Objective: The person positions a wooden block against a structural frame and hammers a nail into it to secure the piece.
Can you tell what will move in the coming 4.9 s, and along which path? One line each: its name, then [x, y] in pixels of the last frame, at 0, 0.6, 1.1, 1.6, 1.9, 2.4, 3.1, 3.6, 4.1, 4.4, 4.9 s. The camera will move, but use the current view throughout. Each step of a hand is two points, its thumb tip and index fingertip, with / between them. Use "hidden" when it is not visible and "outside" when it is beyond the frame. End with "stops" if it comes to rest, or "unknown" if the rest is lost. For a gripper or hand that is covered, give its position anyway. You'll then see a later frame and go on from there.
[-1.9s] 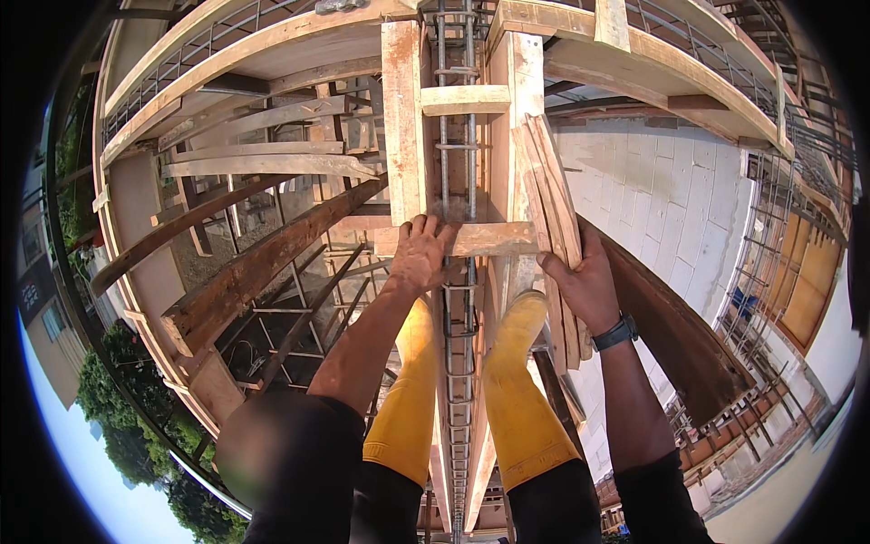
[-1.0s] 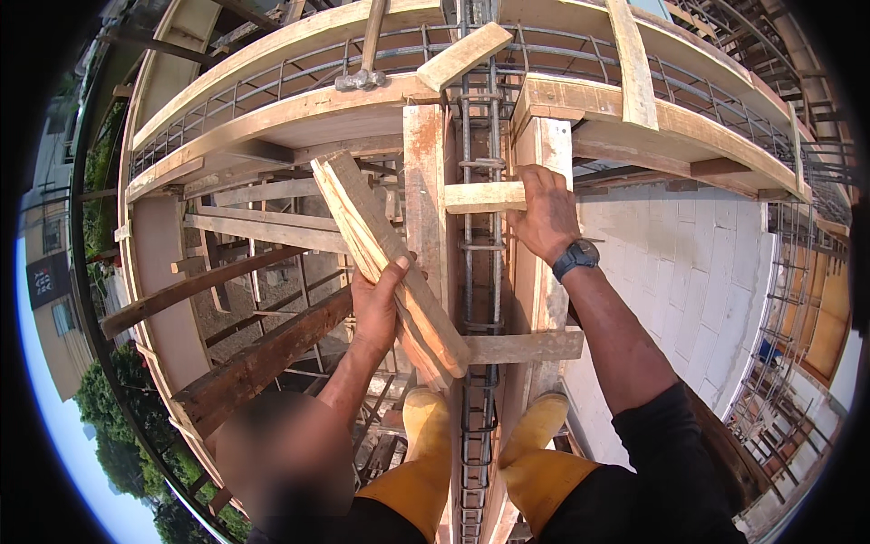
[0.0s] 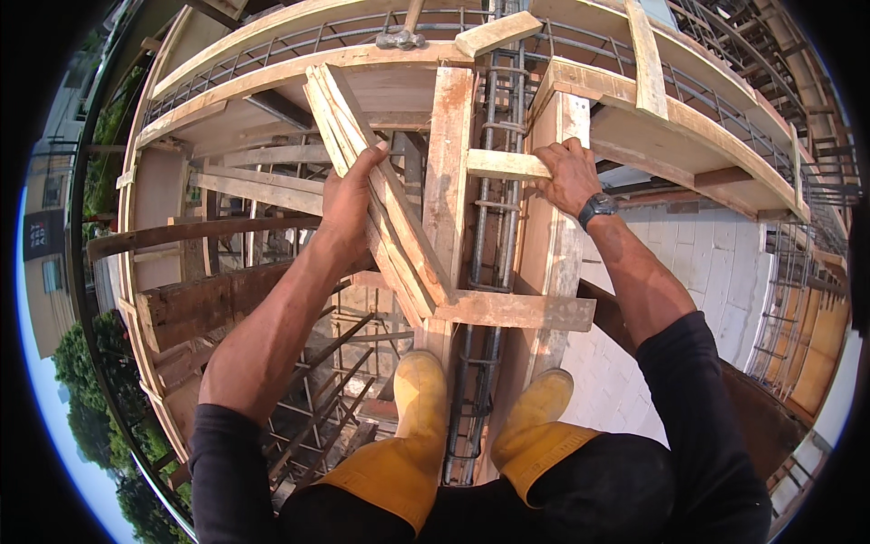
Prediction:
bundle of wooden slats: [381, 193] [414, 202] [445, 200] [387, 217] [386, 227] [380, 229] [385, 237] [384, 239] [371, 235] [389, 228] [381, 258]
pale wooden slat: hidden hidden [482, 182] [512, 128] [489, 122] [509, 191] [498, 252] stops
short wooden block: [511, 166] [512, 175] [507, 173] [507, 173] [507, 173] [507, 173] [502, 186] [498, 222] [488, 222] [495, 231] [499, 220]
left hand: [380, 147]/[385, 164] [428, 169]/[423, 175] [457, 163]/[451, 168] [401, 178]/[395, 189] [403, 192]/[395, 201] [394, 193]/[386, 201] [402, 208]/[393, 212] [400, 206]/[388, 212] [390, 200]/[380, 207] [405, 197]/[396, 202] [400, 220]/[395, 229]
right hand: [538, 184]/[536, 159] [508, 189]/[527, 152] [474, 212]/[478, 184] [533, 169]/[533, 129] [530, 150]/[529, 133] [527, 165]/[535, 168] [519, 204]/[523, 184] [516, 235]/[514, 216] [517, 223]/[508, 218] [511, 244]/[514, 217] [516, 219]/[517, 204]

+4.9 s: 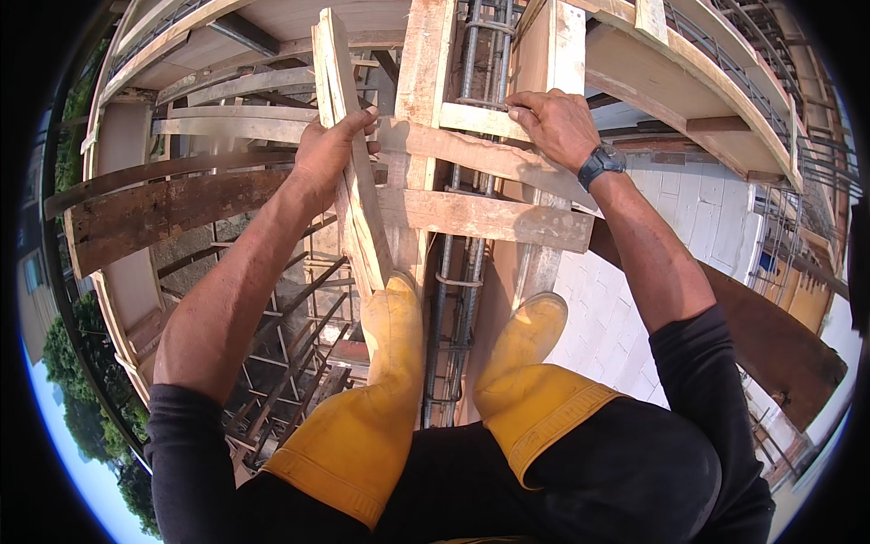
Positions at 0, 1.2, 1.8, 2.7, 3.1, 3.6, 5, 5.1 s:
bundle of wooden slats: [351, 156] [316, 123] [358, 137] [439, 187] [458, 217] [470, 149] [580, 257] [578, 285]
pale wooden slat: [489, 158] [490, 69] [504, 63] [507, 70] stops
left hand: [375, 109]/[369, 125] [326, 81]/[330, 100] [369, 91]/[373, 111] [306, 83]/[289, 67] [148, 122]/[129, 73] [114, 139]/[112, 174] [132, 251]/[156, 212] [134, 248]/[157, 209]
right hand: [511, 119]/[511, 106] [511, 67]/[508, 51] [495, 78]/[506, 37] [513, 242]/[514, 174] [511, 243]/[505, 196] [513, 192]/[494, 152] [588, 312]/[620, 279] [586, 346]/[620, 311]

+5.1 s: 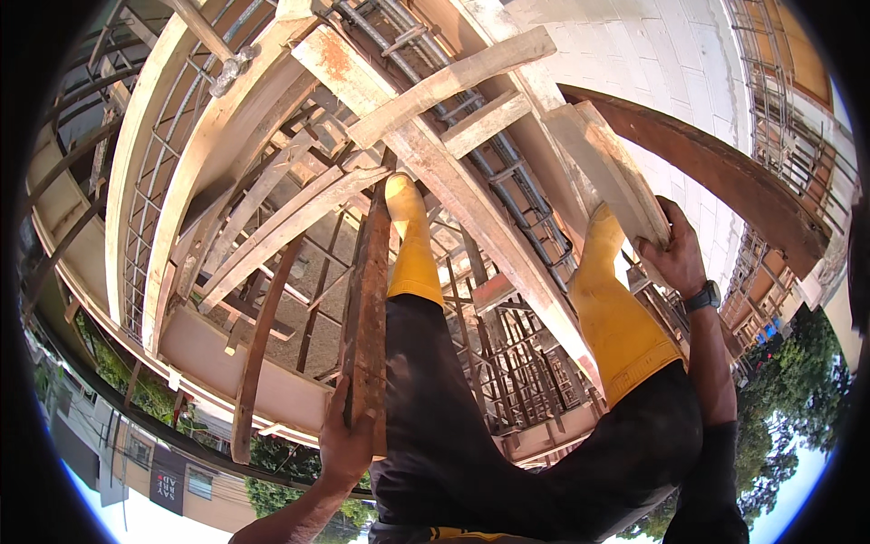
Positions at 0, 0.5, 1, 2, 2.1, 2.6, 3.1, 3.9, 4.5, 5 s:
bundle of wooden slats: [614, 184] [608, 265] [631, 352] [611, 347] stops
left hand: [369, 411]/[345, 378] [367, 414]/[345, 379] [354, 404]/[339, 376] [249, 362]/[245, 354] [270, 364]/[260, 359] [314, 394]/[299, 385] [421, 222]/[419, 219] [442, 233]/[461, 210] [484, 217]/[479, 212] [484, 216]/[478, 211]
right hand: [643, 240]/[653, 199] [625, 319]/[647, 284] [615, 382]/[635, 370] [597, 329]/[612, 327] [604, 309]/[619, 305] [597, 187]/[589, 192] [602, 191]/[597, 193] [621, 201]/[612, 200] [630, 195]/[618, 201] [497, 139]/[481, 114]

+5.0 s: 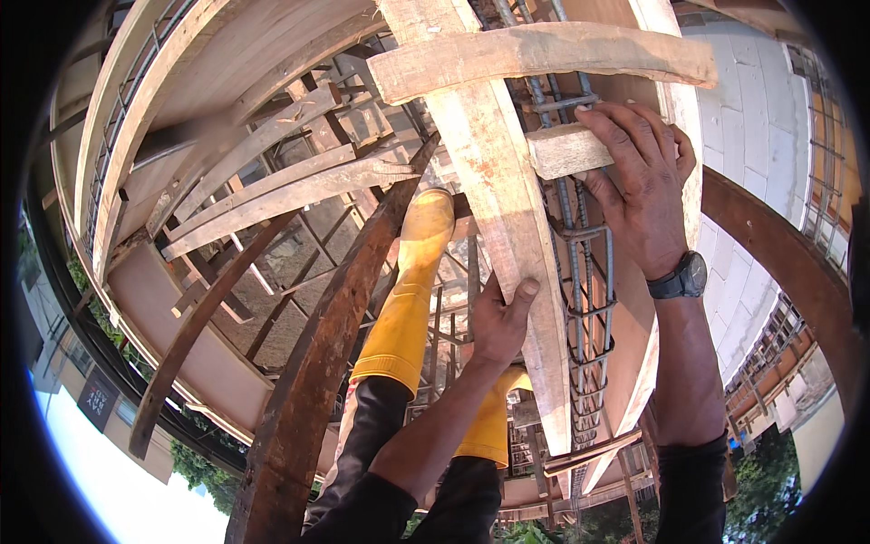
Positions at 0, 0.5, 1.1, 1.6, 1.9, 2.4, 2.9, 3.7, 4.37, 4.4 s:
short wooden block: [598, 147] [601, 145] [599, 166] [603, 203] [610, 166] [600, 165] [592, 176] [612, 176] [600, 159] [598, 160]
left hand: [532, 280]/[518, 266] [540, 280]/[528, 263] [549, 281]/[534, 258] [553, 281]/[536, 257] [556, 282]/[542, 257] [557, 283]/[542, 258] [549, 285]/[535, 260] [453, 232]/[463, 215] [528, 194]/[518, 150] [527, 192]/[515, 147]
right hand: [602, 173]/[597, 123] [603, 182]/[599, 131] [631, 192]/[595, 129] [642, 231]/[617, 168] [624, 200]/[621, 126] [626, 178]/[597, 131] [611, 182]/[584, 148] [618, 120]/[624, 119] [645, 162]/[667, 161] [646, 162]/[666, 161]

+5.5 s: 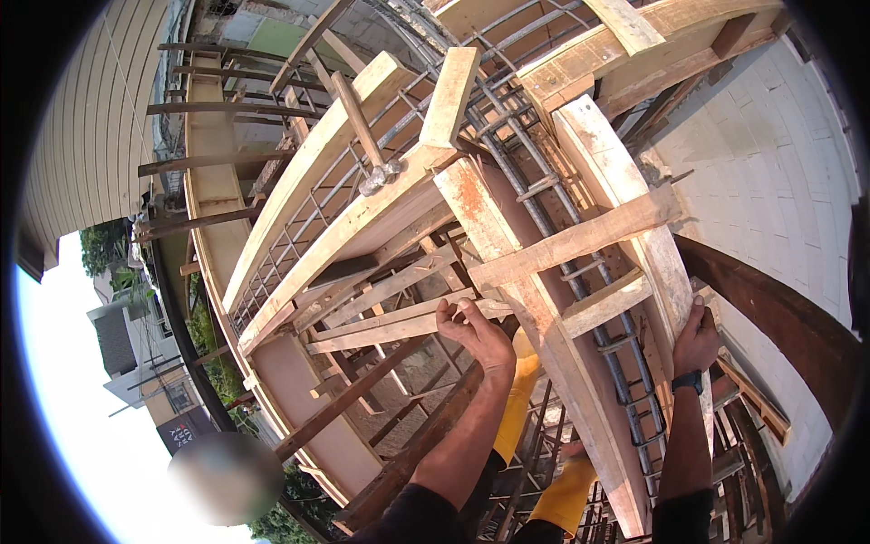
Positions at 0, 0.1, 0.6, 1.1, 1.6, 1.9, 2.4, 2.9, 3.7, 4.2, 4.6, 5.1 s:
pale wooden slat: [578, 241] [578, 241] [578, 241] [578, 241] [578, 241] [578, 241] [578, 241] [578, 241] [578, 241] [578, 241] [578, 241] [562, 218]
wooden-handled hammer: [364, 139] [364, 139] [350, 146] outside [596, 499] [602, 502] [599, 496] [597, 494] [607, 491] stops
small metal nail: hidden hidden hidden hidden hidden hidden hidden hidden hidden [576, 400] [599, 260] [599, 228]
left hand: [461, 301]/[443, 298] [409, 224]/[380, 225] [376, 196]/[368, 164] outside/[449, 511] outside outside outside outside outside [582, 413]/[581, 406] [616, 276]/[612, 267] [587, 178]/[565, 173]
right hand: [699, 297]/[694, 307] [697, 298]/[691, 309] [691, 296]/[687, 308] [567, 482]/[640, 414] [571, 528]/[586, 518] [584, 524]/[597, 521] [581, 516]/[596, 514] [581, 515]/[597, 511] [592, 514]/[606, 510] [596, 518]/[608, 516] stops

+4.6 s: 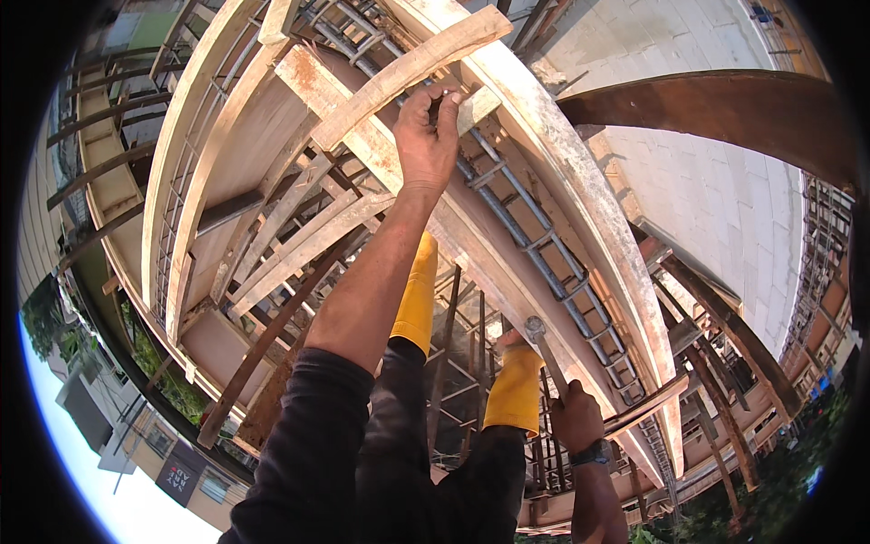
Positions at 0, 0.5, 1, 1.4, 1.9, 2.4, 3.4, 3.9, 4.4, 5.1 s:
wooden-handled hammer: [551, 360] [549, 364] [551, 364] [551, 365] [550, 365] [569, 199] [519, 39] [539, 57] [535, 30] [526, 22]
small metal nail: [443, 94] [436, 64] [428, 37] [423, 16] [450, 19] [467, 24] [474, 29] stops
left hand: [456, 94]/[452, 90] [414, 24]/[397, 31] [410, 26]/[396, 32] [434, 14]/[424, 13] [458, 21]/[449, 14] [462, 25]/[458, 18] [470, 31]/[457, 22] [450, 76]/[422, 60] [447, 78]/[424, 61] [441, 79]/[421, 62]
right hand: [553, 402]/[570, 394] [550, 405]/[566, 398] [555, 405]/[569, 398] [555, 405]/[569, 398] [555, 405]/[568, 397] [556, 265]/[564, 261] [531, 80]/[542, 105] [551, 98]/[551, 125] [529, 77]/[537, 103] [534, 61]/[529, 98]

